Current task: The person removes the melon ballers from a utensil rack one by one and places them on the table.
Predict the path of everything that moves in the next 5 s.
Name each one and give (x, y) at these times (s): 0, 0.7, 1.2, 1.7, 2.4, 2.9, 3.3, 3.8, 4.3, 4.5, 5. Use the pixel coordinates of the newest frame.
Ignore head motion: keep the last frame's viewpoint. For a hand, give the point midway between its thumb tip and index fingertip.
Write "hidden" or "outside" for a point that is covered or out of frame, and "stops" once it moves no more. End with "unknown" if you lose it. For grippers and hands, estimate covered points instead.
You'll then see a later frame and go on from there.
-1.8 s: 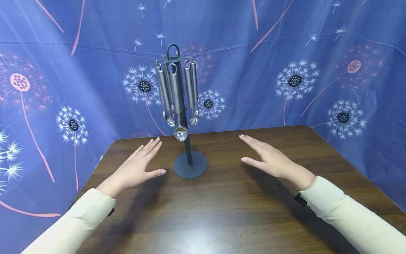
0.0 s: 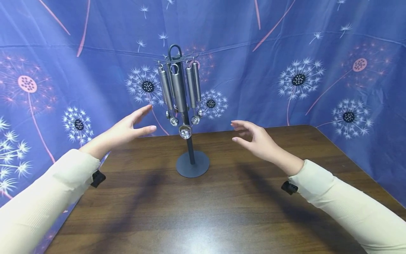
steel melon baller: (197, 87) (197, 87) (197, 87) (197, 87) (197, 87) (196, 88) (197, 88) (199, 87) (202, 85) (204, 86) (210, 91)
left hand: (155, 115) (148, 89) (151, 69) (155, 59) (160, 56) (162, 56) stops
right hand: (236, 131) (225, 121) (216, 111) (212, 100) (202, 86) (199, 83) (199, 83) (202, 82) (205, 81) (206, 82) (212, 86)

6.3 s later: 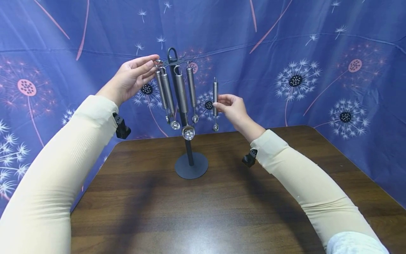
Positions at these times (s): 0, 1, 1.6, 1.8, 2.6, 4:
steel melon baller: (215, 104) (219, 116) (220, 123) (220, 127) (222, 137) (224, 151)
right hand: (218, 100) (222, 112) (223, 118) (223, 121) (225, 132) (227, 146)

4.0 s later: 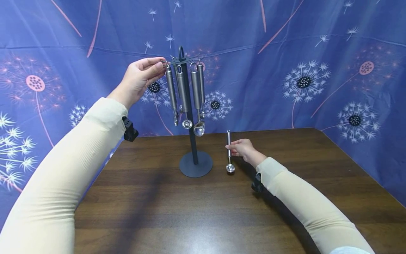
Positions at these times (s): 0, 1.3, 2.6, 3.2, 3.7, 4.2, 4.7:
steel melon baller: (229, 151) (229, 159) (228, 161) stops
right hand: (232, 146) (232, 156) (231, 157) (231, 157) (232, 156) (234, 151) (232, 142)

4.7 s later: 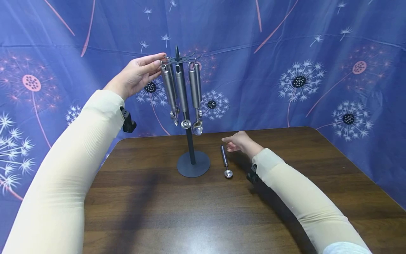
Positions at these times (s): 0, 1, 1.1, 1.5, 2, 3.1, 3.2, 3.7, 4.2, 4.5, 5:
steel melon baller: (199, 87) (199, 87) (199, 87) (199, 87) (198, 87) (202, 85) (202, 85) (209, 90) (211, 97) (213, 101) (217, 109)
right hand: (229, 141) (217, 109) (215, 105) (208, 92) (201, 85) (204, 83) (205, 83) (211, 89) (213, 95) (216, 98) (219, 106)

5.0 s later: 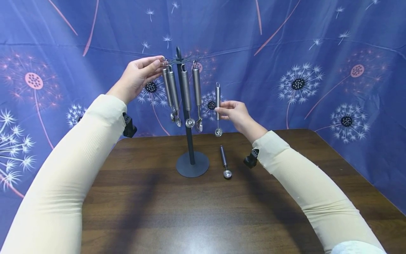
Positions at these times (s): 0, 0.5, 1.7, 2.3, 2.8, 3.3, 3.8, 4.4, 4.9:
steel melon baller: (218, 109) (222, 117) (233, 133) (234, 144) (234, 153) (234, 156) (234, 159) stops
right hand: (220, 107) (225, 114) (236, 131) (237, 142) (237, 151) (237, 155) stops

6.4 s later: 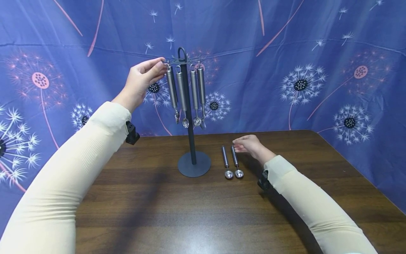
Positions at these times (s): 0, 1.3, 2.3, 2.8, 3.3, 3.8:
large steel melon baller: (202, 93) (202, 93) (202, 93) (206, 92) (211, 95) (215, 101)
right hand: (238, 142) (219, 108) (206, 90) (210, 89) (216, 92) (220, 99)

